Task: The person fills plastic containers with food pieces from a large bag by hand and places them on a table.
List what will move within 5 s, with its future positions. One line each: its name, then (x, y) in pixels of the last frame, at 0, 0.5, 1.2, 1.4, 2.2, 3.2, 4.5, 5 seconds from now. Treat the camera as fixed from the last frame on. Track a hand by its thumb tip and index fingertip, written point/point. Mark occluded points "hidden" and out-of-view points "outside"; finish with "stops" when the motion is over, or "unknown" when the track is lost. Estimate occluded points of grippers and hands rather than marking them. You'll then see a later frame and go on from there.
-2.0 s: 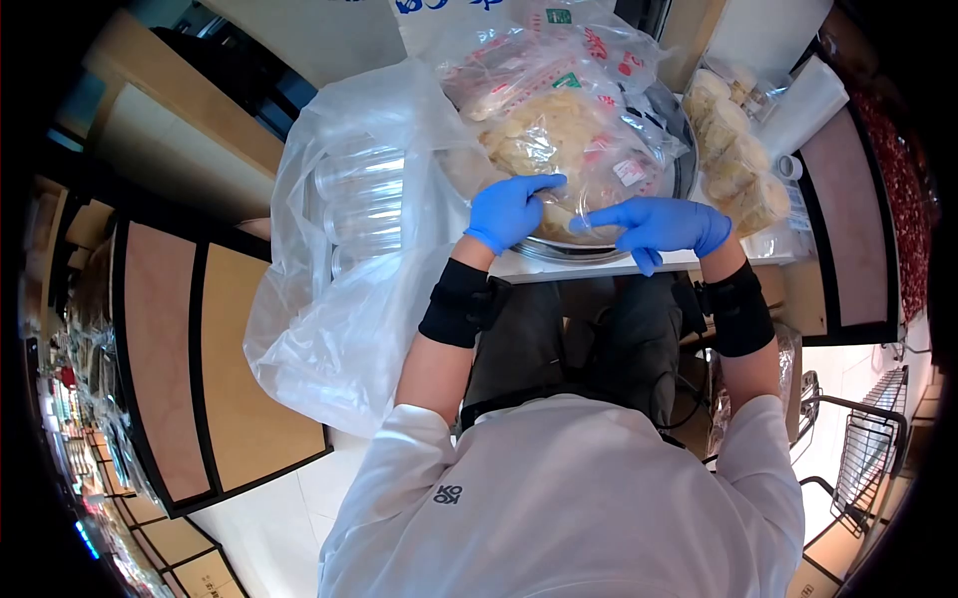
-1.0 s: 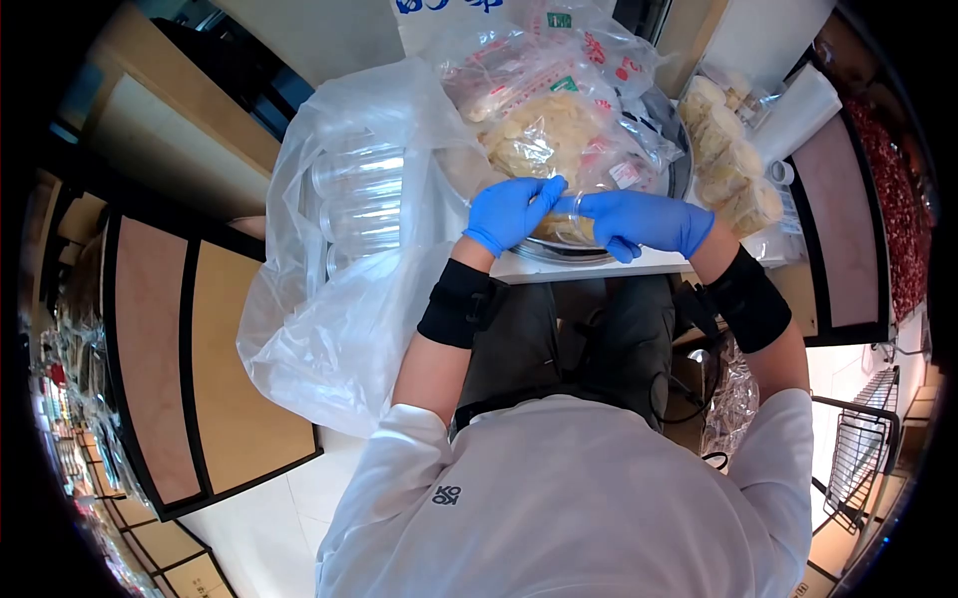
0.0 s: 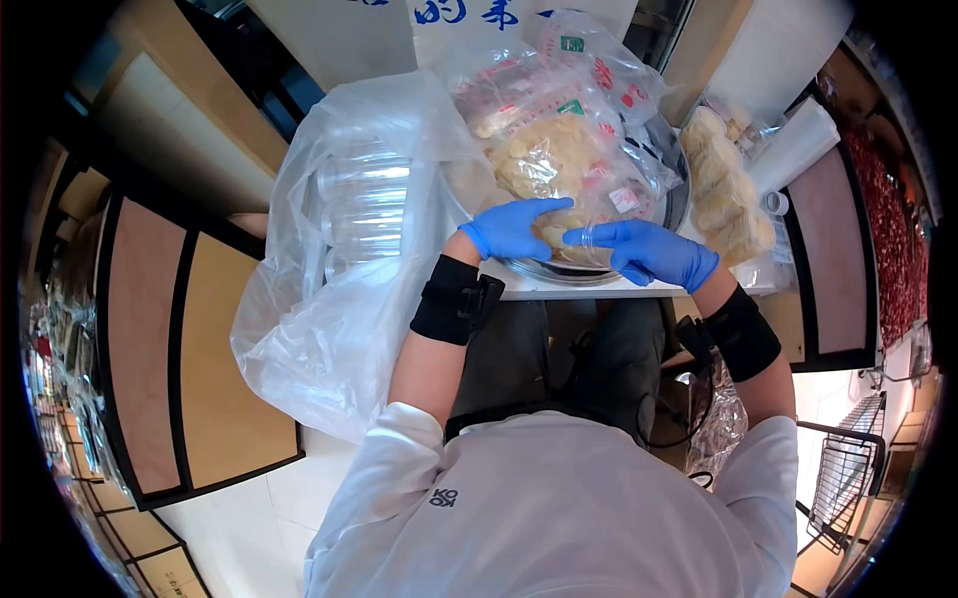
clear plastic jar: (560, 236) (569, 237) (578, 218) (580, 216) (574, 216) (569, 228) (569, 223) (546, 151)
left hand: (546, 250)/(571, 198) (557, 258)/(561, 203) (570, 229)/(574, 170) (570, 227)/(575, 171) (574, 249)/(575, 186) (571, 257)/(580, 195) (567, 254)/(572, 197) (553, 184)/(506, 142)
right hand: (612, 252)/(572, 236) (633, 265)/(604, 253) (640, 244)/(593, 220) (630, 246)/(590, 225) (643, 247)/(605, 221) (638, 259)/(600, 239) (628, 247)/(608, 221) (593, 189)/(591, 187)

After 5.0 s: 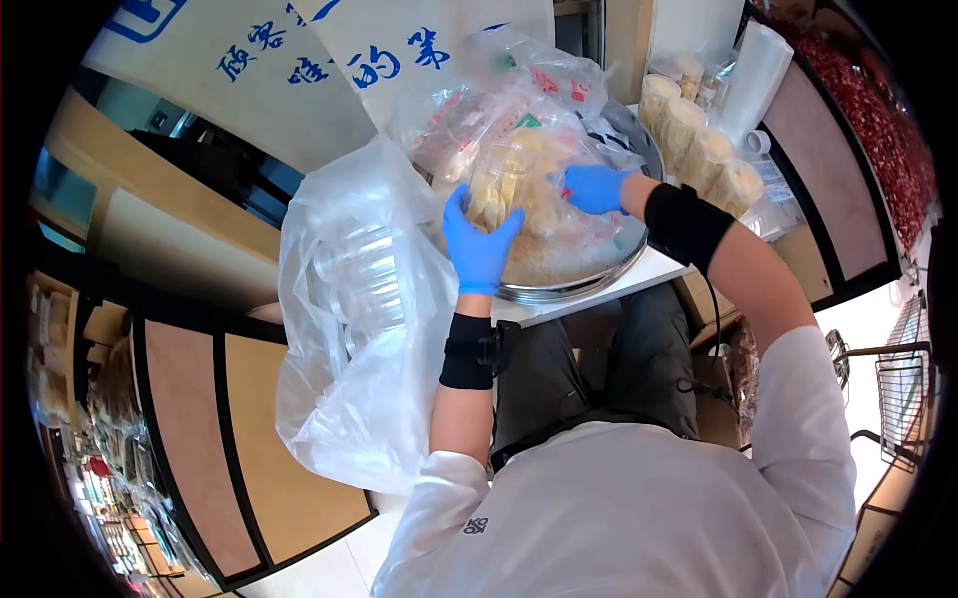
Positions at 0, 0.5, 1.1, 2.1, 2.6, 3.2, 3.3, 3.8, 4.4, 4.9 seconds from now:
clear plastic jar: (504, 181) (504, 193) (531, 204) (530, 217) (533, 229) (524, 215) (524, 205) (488, 190) (499, 191) (509, 194)
printed plastic bag of yellow food slices: (536, 161) (525, 159) (488, 176) (488, 176) (488, 176) (488, 176) (488, 176) (524, 161) (520, 160) (505, 170)
left hand: (521, 211)/(466, 185) (524, 217)/(468, 188) (533, 228)/(488, 185) (531, 231)/(493, 187) (536, 236)/(499, 189) (530, 233)/(493, 185) (527, 229)/(485, 184) (502, 210)/(440, 194) (511, 214)/(453, 190) (525, 220)/(471, 187)
right hand: (568, 197)/(567, 195) (562, 204)/(554, 197) (589, 142)/(581, 132) (534, 218)/(521, 218) (564, 234)/(529, 229) (561, 196)/(538, 192) (574, 168)/(558, 167) (554, 219)/(549, 207) (577, 196)/(573, 184) (531, 161)/(526, 152)

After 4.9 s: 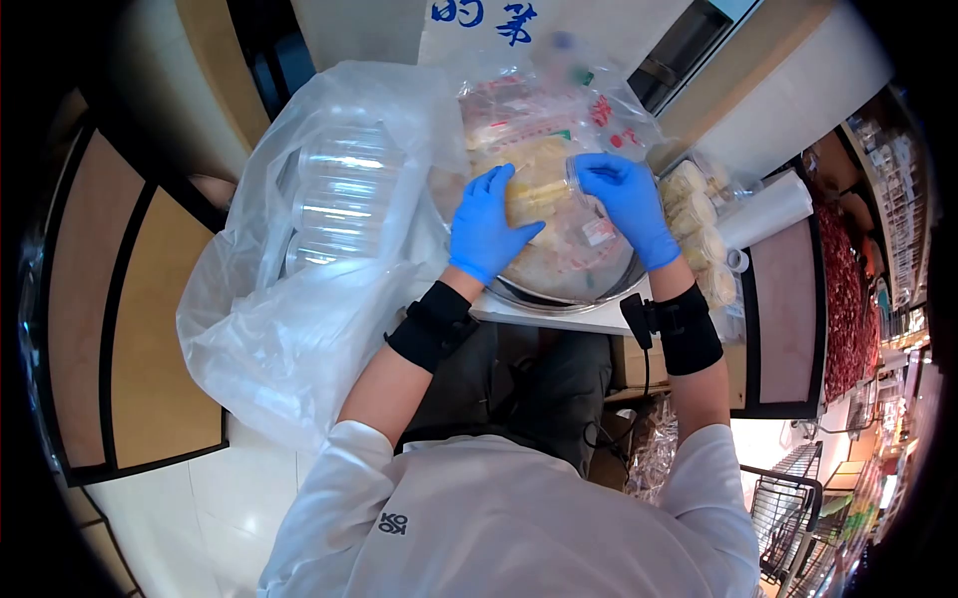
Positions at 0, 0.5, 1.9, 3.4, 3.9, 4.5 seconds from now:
clear plastic jar: (539, 190) (502, 166) (553, 192) (549, 218) (550, 216) (549, 227)
left hand: (539, 221)/(509, 164) (523, 189)/(459, 153) (537, 220)/(510, 162) (537, 235)/(536, 176) stops
right hand: (582, 174)/(579, 164) (563, 211)/(567, 202) (623, 181)/(619, 174) (564, 215)/(555, 210) (586, 228)/(554, 201) (598, 267)/(543, 221)

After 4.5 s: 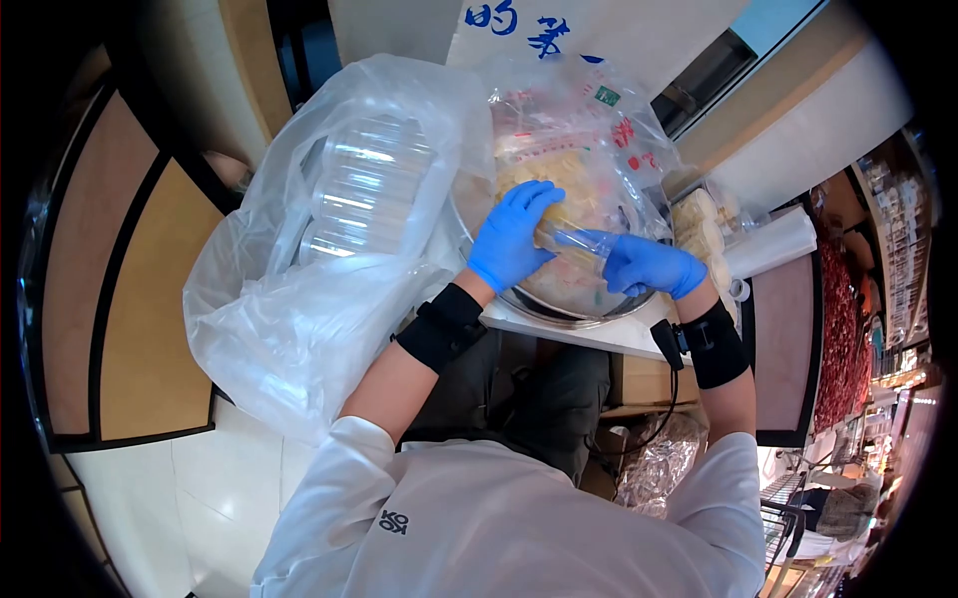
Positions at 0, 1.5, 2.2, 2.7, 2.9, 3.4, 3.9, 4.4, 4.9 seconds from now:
clear plastic jar: (569, 242) (568, 218) (572, 214) (570, 214) (536, 179) (545, 185) (553, 189) (562, 195) (574, 206)
small bunch of yellow food slices: hidden hidden hidden hidden hidden hidden (646, 219) (655, 191) (625, 188)
left hand: (553, 248)/(562, 193) (559, 236)/(547, 176) (563, 237)/(542, 172) (565, 239)/(548, 173) (547, 207)/(501, 157) (547, 211)/(508, 157) (557, 214)/(515, 162) (556, 221)/(521, 167) (567, 231)/(540, 170)
right hand: (614, 285)/(565, 235) (643, 231)/(626, 219) (580, 236)/(583, 204) (565, 204)/(556, 195) (548, 220)/(553, 199) (550, 221)/(549, 206) (647, 228)/(644, 207) (656, 195)/(651, 173) (639, 188)/(627, 165)

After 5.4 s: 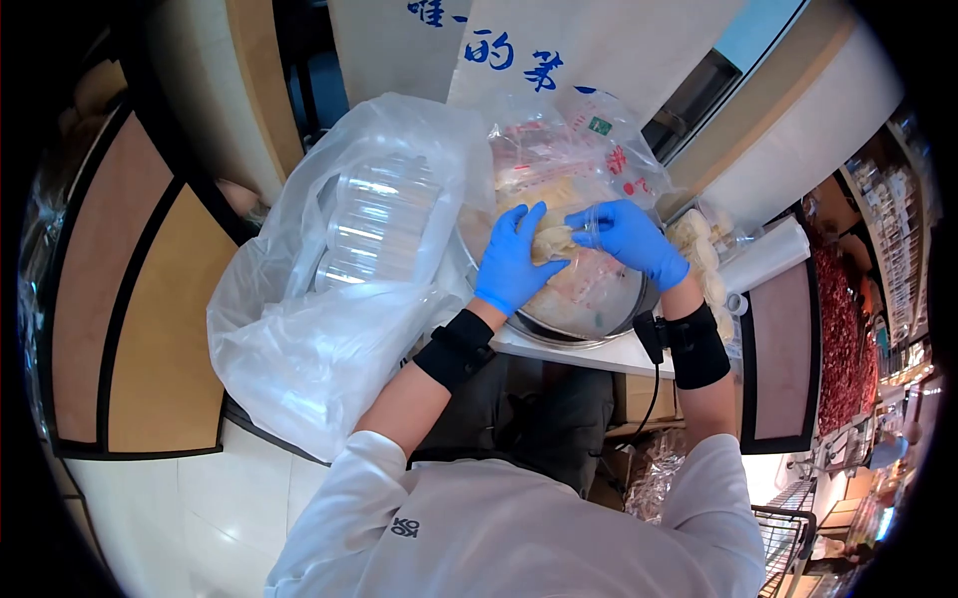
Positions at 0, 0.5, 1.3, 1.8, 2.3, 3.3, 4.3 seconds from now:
clear plastic jar: (560, 236) (556, 231) (533, 210) (542, 234) (543, 222) (546, 232) (520, 234)
printed plastic bag of yellow food slices: (567, 194) (567, 194) (568, 207) (573, 222) (582, 220) (574, 219) (564, 203)
left hand: (563, 258)/(539, 201) (560, 255)/(533, 199) (555, 247)/(522, 202) (553, 250)/(544, 215) (559, 242)/(545, 200) (572, 204)/(552, 188) (542, 217)/(510, 200)
right hand: (578, 235)/(572, 225) (588, 230)/(577, 214) (575, 272)/(584, 261) (553, 282)/(573, 249) (554, 288)/(569, 267) (557, 282)/(569, 264) (557, 214)/(566, 197)

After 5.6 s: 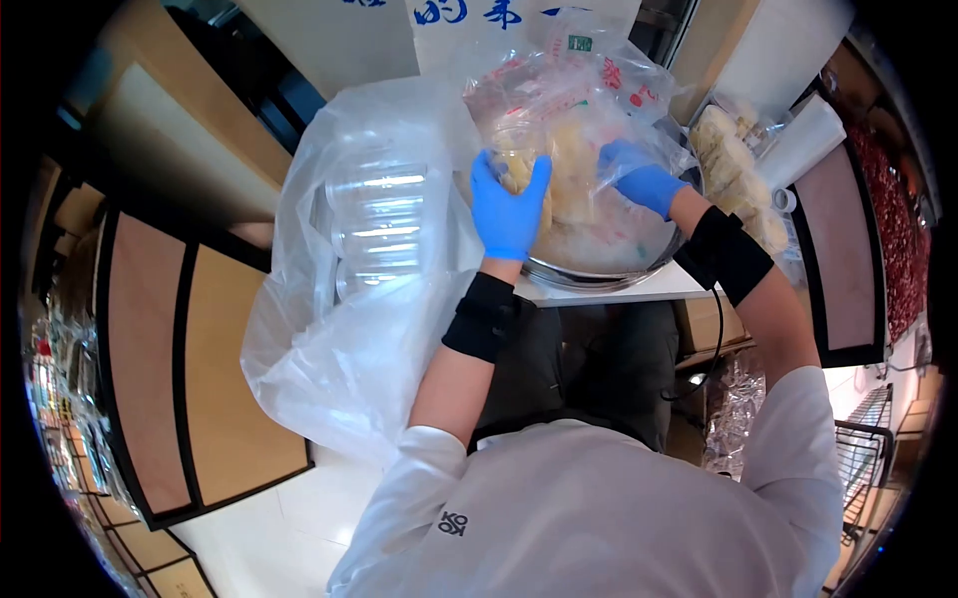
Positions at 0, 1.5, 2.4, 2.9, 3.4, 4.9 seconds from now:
clear plastic jar: (519, 161) (571, 213) (539, 183) (535, 172) (538, 190) (569, 215)
printed plastic bag of yellow food slices: (579, 152) (562, 144) (562, 144) (576, 141) (577, 141) (563, 143)
left hand: (544, 159)/(493, 151) (593, 229)/(573, 194) (560, 167)/(526, 160) (559, 173)/(515, 152) (552, 162)/(510, 154) (591, 239)/(581, 183)
right hand: (600, 167)/(604, 163) (596, 207)/(592, 211) (643, 184)/(632, 189) (601, 184)/(592, 174) (596, 205)/(586, 190) (595, 217)/(582, 224)

